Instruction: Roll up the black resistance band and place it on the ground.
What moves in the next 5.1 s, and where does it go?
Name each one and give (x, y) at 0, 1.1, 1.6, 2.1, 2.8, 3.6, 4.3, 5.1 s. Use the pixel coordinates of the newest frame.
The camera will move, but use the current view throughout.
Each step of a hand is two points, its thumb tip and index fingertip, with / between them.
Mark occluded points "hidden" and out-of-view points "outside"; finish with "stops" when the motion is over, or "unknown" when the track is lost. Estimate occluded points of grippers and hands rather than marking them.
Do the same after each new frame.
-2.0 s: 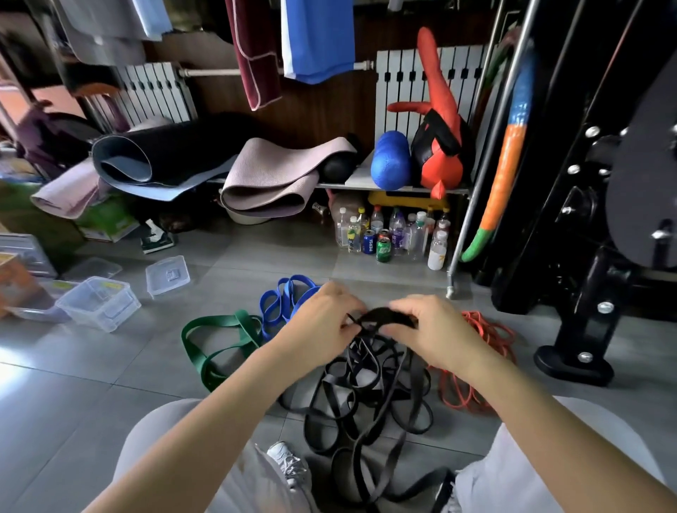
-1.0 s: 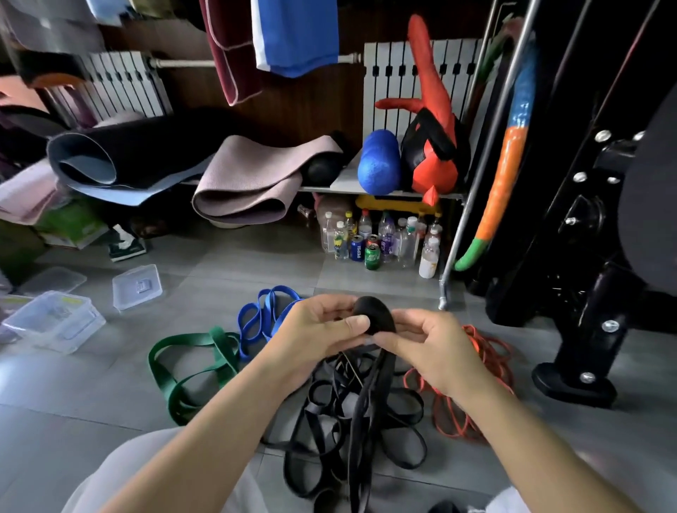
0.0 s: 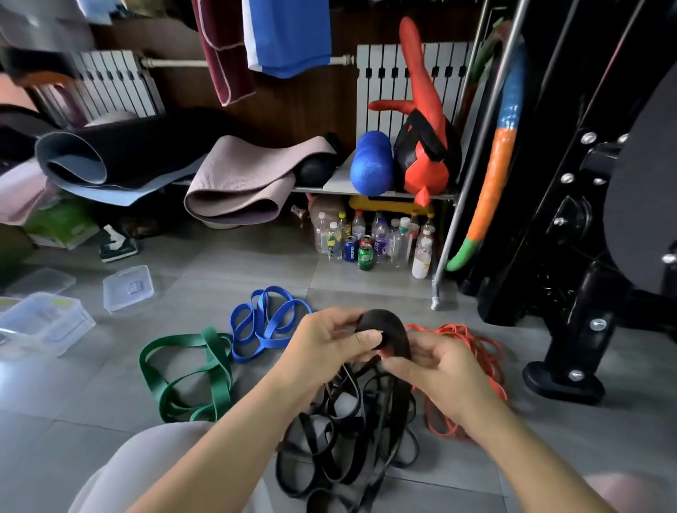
black resistance band: (385, 331) (392, 353) (392, 335) (396, 360) (390, 359) (383, 256) (354, 262) (354, 326)
left hand: (390, 341)/(393, 321) (377, 361)/(381, 340) (373, 338)/(386, 324) (381, 369)/(384, 333) (392, 371)/(392, 339) (375, 265)/(375, 238) (345, 269)/(350, 259) (337, 333)/(340, 314)
right hand: (379, 363)/(379, 342) (392, 367)/(397, 350) (400, 358)/(388, 337) (396, 371)/(387, 354) (393, 376)/(387, 364) (390, 278)/(386, 262) (361, 279)/(360, 247) (366, 344)/(360, 316)

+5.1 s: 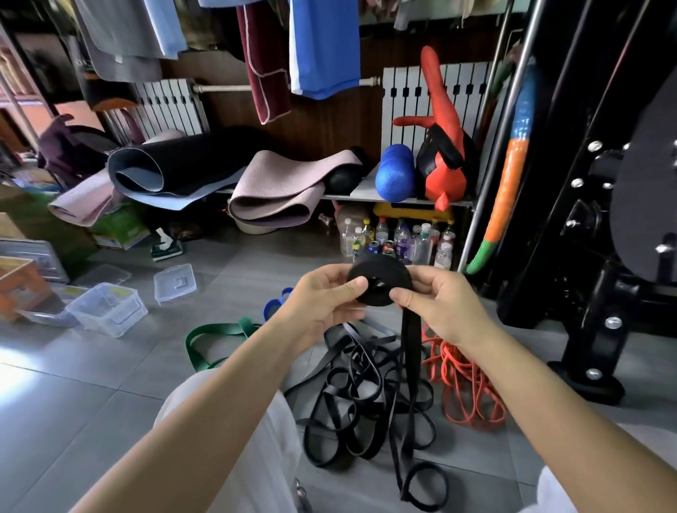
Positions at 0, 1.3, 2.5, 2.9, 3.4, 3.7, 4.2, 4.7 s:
black resistance band: (380, 280) (336, 183) (382, 272) (385, 283) (384, 299) (383, 290) (384, 267) (381, 272)
left hand: (367, 284)/(369, 274) (331, 172)/(331, 156) (381, 269)/(386, 250) (382, 280)/(384, 258) (377, 289)/(383, 281) (377, 291)/(384, 272) (372, 271)/(370, 242) (365, 274)/(374, 252)
right hand: (388, 294)/(384, 270) (424, 277)/(415, 276) (399, 279)/(397, 263) (398, 291)/(402, 273) (389, 308)/(387, 289) (390, 298)/(391, 274) (392, 280)/(394, 261) (394, 292)/(397, 269)

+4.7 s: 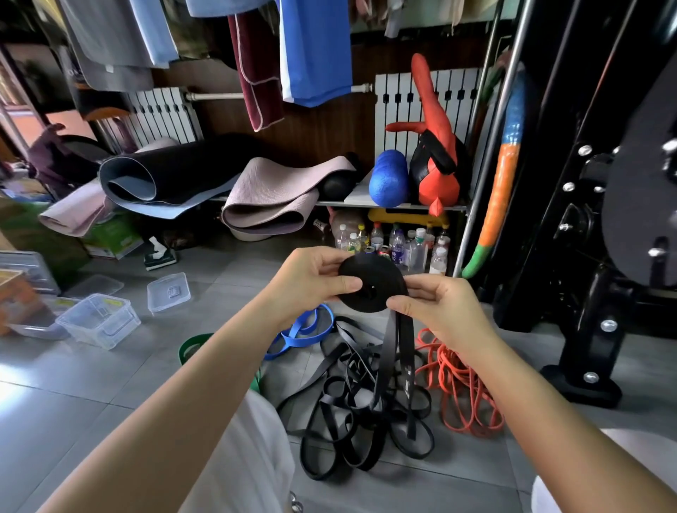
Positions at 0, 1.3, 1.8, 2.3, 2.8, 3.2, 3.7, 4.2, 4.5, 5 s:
black resistance band: (372, 282) (376, 334) (338, 311) (310, 297) (308, 285) (276, 275) (288, 297) (386, 361) (397, 345) (401, 356)
left hand: (357, 285)/(365, 262) (369, 333)/(378, 313) (328, 310)/(335, 295) (300, 295)/(305, 280) (299, 280)/(303, 268) (268, 271)/(272, 261) (281, 296)/(284, 286) (381, 357)/(387, 344) (385, 344)/(396, 329) (399, 354)/(406, 336)
right hand: (386, 303)/(389, 280) (375, 343)/(373, 322) (393, 338)/(389, 331) (432, 356)/(430, 357) (457, 352)/(460, 353) (493, 362)/(488, 358) (490, 401)/(497, 409) (398, 383)/(394, 358) (411, 356)/(409, 340) (402, 360)/(400, 344)

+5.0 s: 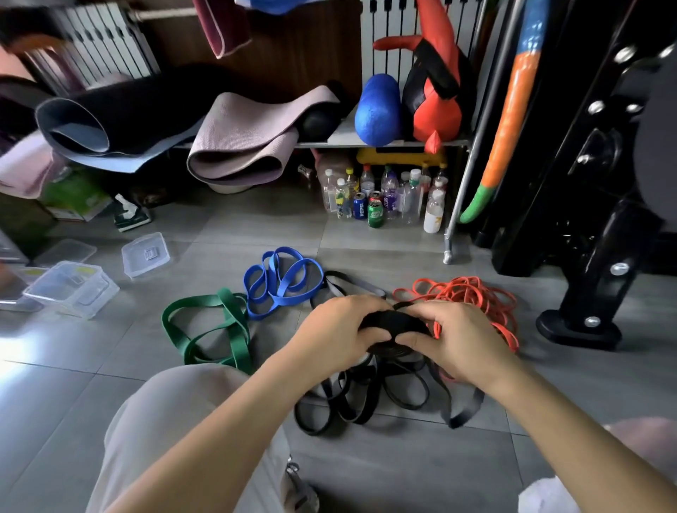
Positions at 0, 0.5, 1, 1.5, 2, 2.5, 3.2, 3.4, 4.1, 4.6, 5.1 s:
black resistance band: (392, 332) (393, 302) (399, 338) (405, 312) (403, 335) (396, 311) (404, 321) (393, 300) (394, 330) (388, 306) (394, 334)
left hand: (389, 330)/(398, 307) (369, 300)/(375, 281) (385, 341)/(394, 319) (380, 314)/(385, 295) (391, 337)/(400, 304) (381, 313)/(379, 283) (385, 318)/(402, 278) (371, 302)/(375, 257) (381, 327)/(403, 285) (372, 304)/(375, 261) (376, 327)/(399, 289)
right hand: (393, 337)/(390, 317) (412, 326)/(411, 302) (411, 345)/(403, 317) (429, 328)/(426, 301) (410, 343)/(404, 309) (419, 330)/(422, 305) (419, 326)/(425, 294) (421, 320)/(427, 295) (411, 325)/(409, 292) (415, 310)/(418, 285) (401, 330)/(402, 296)

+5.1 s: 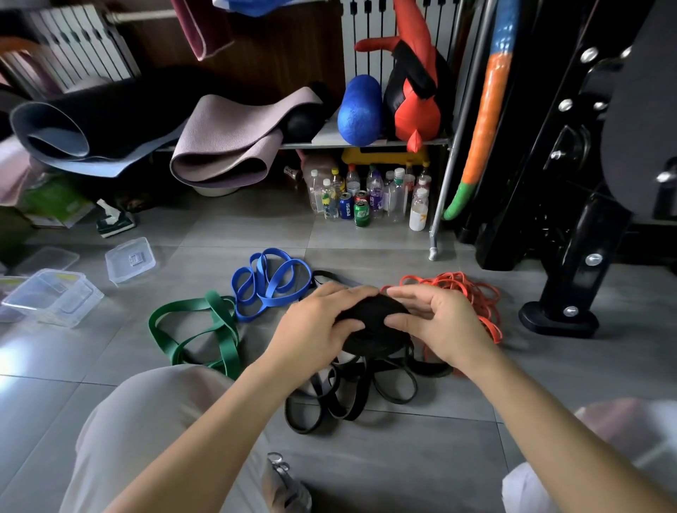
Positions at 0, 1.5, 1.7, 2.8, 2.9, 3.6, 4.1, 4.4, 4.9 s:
black resistance band: (374, 326) (386, 265) (405, 253) (447, 388) (446, 393) (419, 390) stops
black resistance band: (347, 381) (347, 381) (347, 381) (347, 381) (347, 381) (347, 381) (347, 381) (347, 381) (345, 291)
left hand: (358, 320)/(378, 282) (348, 254)/(356, 246) (368, 242)/(374, 232) (428, 392)/(434, 392) (429, 397)/(433, 396) (394, 382)/(392, 378) (396, 387)/(396, 393) (372, 384)/(361, 360) (311, 328)/(319, 310)
right hand: (382, 322)/(382, 289) (421, 268)/(428, 242) (418, 252)/(448, 230) (447, 397)/(462, 403) (447, 402)/(465, 406) (422, 395)/(441, 390) (456, 391)/(463, 394) (412, 373)/(415, 364) (382, 338)/(388, 338)

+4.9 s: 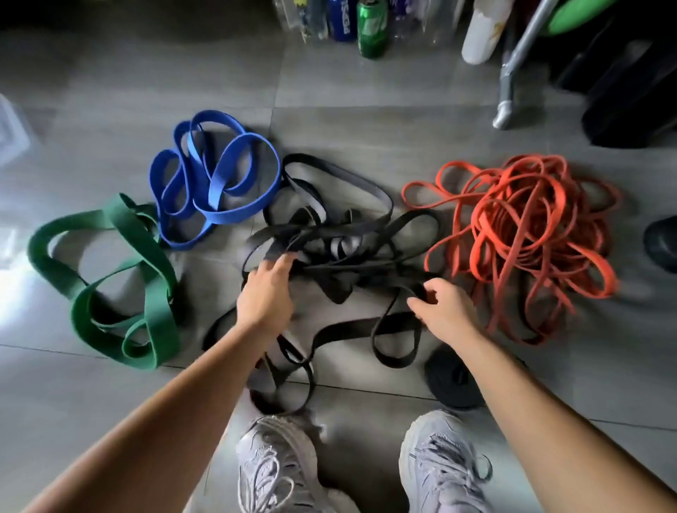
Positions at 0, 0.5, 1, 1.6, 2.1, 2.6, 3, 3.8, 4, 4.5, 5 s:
black resistance band: (333, 270) (271, 247) (92, 431) outside hidden outside outside hidden outside outside outside
left hand: (279, 283)/(292, 246) (278, 166)/(272, 62) unknown
right hand: (407, 298)/(416, 295) (341, 122)/(316, 93) unknown

